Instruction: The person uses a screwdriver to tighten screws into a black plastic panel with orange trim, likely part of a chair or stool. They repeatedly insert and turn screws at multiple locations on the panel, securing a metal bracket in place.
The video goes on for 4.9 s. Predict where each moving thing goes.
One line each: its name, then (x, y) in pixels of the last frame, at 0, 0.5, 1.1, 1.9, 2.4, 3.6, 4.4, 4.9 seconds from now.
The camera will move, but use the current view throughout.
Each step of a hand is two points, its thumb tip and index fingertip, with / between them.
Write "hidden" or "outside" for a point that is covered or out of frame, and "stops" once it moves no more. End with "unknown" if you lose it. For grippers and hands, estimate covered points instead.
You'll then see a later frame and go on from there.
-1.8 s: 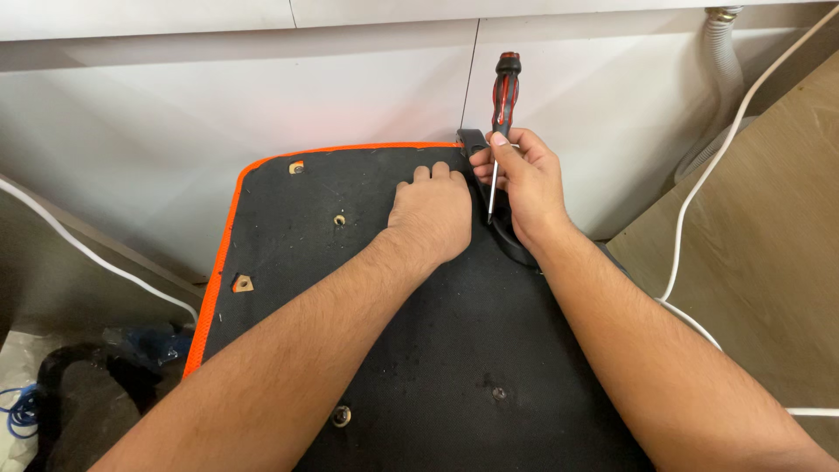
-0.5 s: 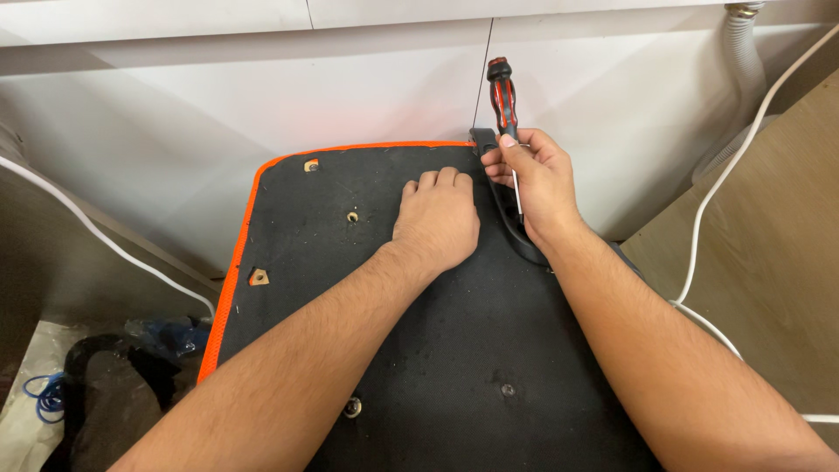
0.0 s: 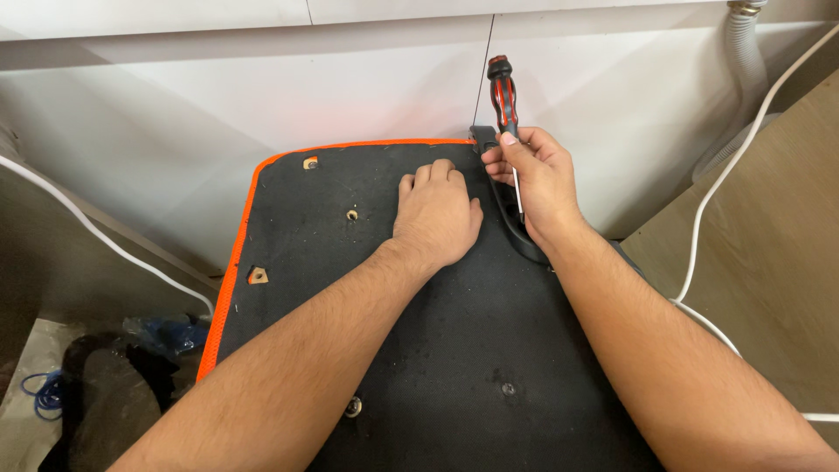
red and black screwdriver: (509, 131) (509, 133) (509, 132) (508, 133) (508, 131) (536, 120) (522, 130) (521, 138)
left hand: (475, 207)/(453, 189) (469, 215)/(453, 191) (473, 217)/(458, 190) (475, 217)/(452, 188) (466, 201)/(447, 184) (448, 200)/(452, 193) (444, 197)/(449, 191) (443, 192)/(447, 185)
right hand: (506, 135)/(498, 142) (506, 135)/(497, 141) (507, 133)/(498, 140) (506, 133)/(496, 141) (506, 133)/(496, 143) (530, 127)/(522, 123) (509, 137)/(508, 129) (505, 148)/(506, 137)

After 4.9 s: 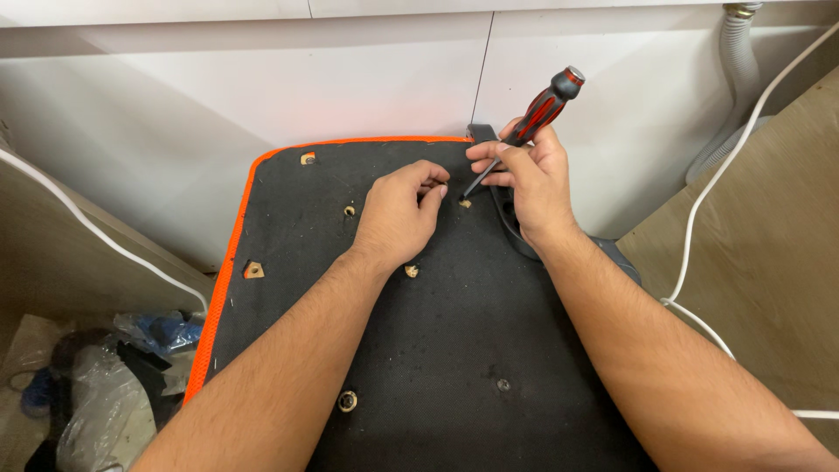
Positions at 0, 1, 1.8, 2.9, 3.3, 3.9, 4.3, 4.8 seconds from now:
red and black screwdriver: (520, 134) (525, 134) (514, 133) (495, 129) (417, 123) (421, 150) (413, 154) (412, 154)
small metal screw: hidden hidden (269, 197) (351, 208) stops
left hand: (441, 187)/(445, 180) (289, 171)/(285, 156) (269, 185)/(271, 181) (341, 211)/(349, 195) (353, 212)/(344, 190) (342, 211)/(342, 190) stops
right hand: (504, 144)/(505, 133) (511, 126)/(507, 129) (502, 125)/(495, 133) (476, 124)/(473, 126) (400, 120)/(399, 121) (404, 150)/(402, 152) (399, 155)/(396, 154) (395, 161)/(394, 155)

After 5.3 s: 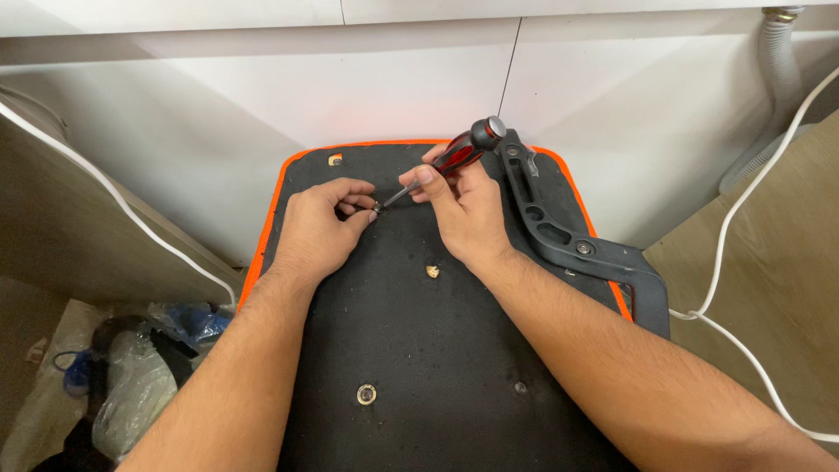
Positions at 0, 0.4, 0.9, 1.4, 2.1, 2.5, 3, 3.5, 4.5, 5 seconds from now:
red and black screwdriver: (442, 163) (440, 165) (437, 170) (412, 153) (423, 171) (419, 179) (422, 182) (420, 176) stops
right hand: (423, 168)/(423, 160) (422, 169)/(423, 161) (416, 179)/(418, 156) (387, 167)/(407, 155) (430, 155)/(430, 106) (430, 180)/(425, 136) (423, 175)/(449, 144) (424, 175)/(421, 136) (419, 174)/(434, 122) (408, 164)/(423, 124)

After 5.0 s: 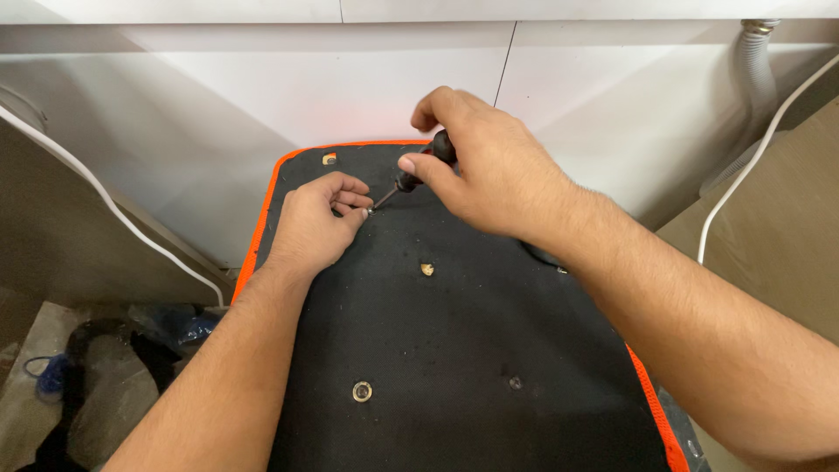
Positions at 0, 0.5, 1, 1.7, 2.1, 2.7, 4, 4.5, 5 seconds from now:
red and black screwdriver: (412, 176) (412, 176) (403, 173) (493, 203) (541, 332) (593, 344) (574, 329) stops
right hand: (405, 161)/(420, 122) (419, 168)/(434, 141) (398, 165)/(392, 106) (464, 130)/(463, 140) (498, 250)/(493, 259) (540, 265)/(526, 273) (514, 241)/(500, 258) (513, 241)/(498, 261) (512, 250)/(494, 265)

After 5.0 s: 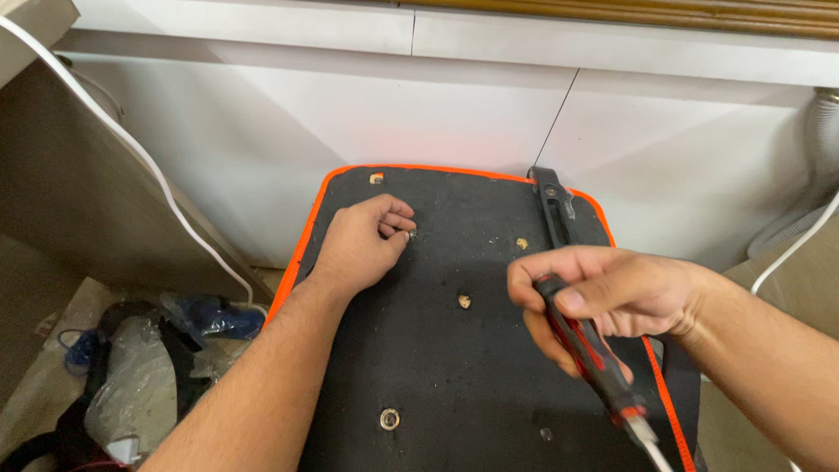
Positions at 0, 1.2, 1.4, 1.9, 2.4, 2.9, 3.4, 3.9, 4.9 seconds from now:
red and black screwdriver: (619, 393) (477, 186) (479, 192) (482, 193) (475, 210) (457, 181) (450, 188) (446, 178) (455, 143)
left hand: (400, 235)/(408, 216) (404, 234)/(410, 215) (404, 234)/(410, 214) (403, 233)/(411, 214) (406, 234)/(412, 216) (405, 233)/(411, 215) (415, 236)/(416, 216) (418, 235)/(414, 218) outside/(592, 412)
right hand: (568, 303)/(543, 313) (496, 152)/(515, 129) (498, 162)/(520, 136) (500, 169)/(525, 141) (473, 191)/(512, 166) (442, 192)/(452, 171) (427, 209)/(431, 181) (419, 205)/(423, 200) (435, 169)/(433, 172)

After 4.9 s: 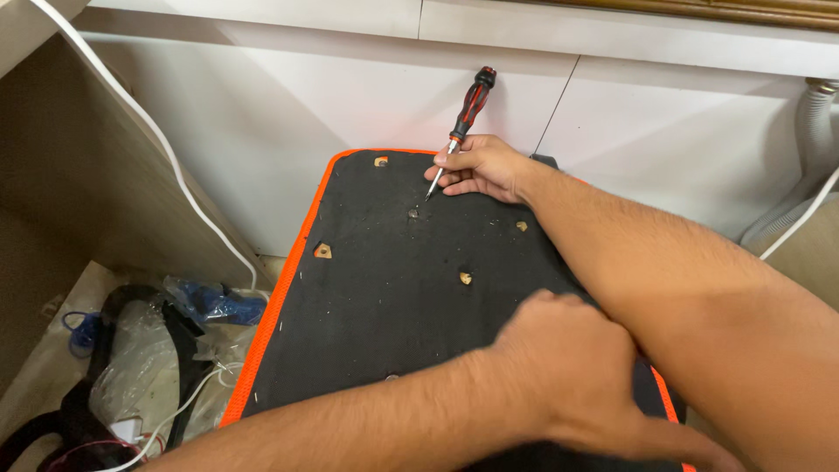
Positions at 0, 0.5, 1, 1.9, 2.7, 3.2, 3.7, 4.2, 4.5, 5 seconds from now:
red and black screwdriver: (459, 132) (460, 134) (463, 133) (499, 145) (473, 167) (449, 158) (448, 162) (447, 157) (438, 160) (434, 148)
left hand: (677, 450)/(591, 386) (720, 429)/(705, 328) (737, 449)/(723, 337) (418, 223)/(420, 202) (414, 221)/(414, 212) (421, 220)/(416, 213) (423, 212)/(417, 208) stops
right hand: (439, 158)/(437, 162) (439, 160)/(437, 163) (441, 161)/(441, 163) (462, 172)/(461, 174) (437, 192)/(440, 190) (421, 190)/(429, 193) (419, 192)/(423, 195) (424, 191)/(421, 188) stops

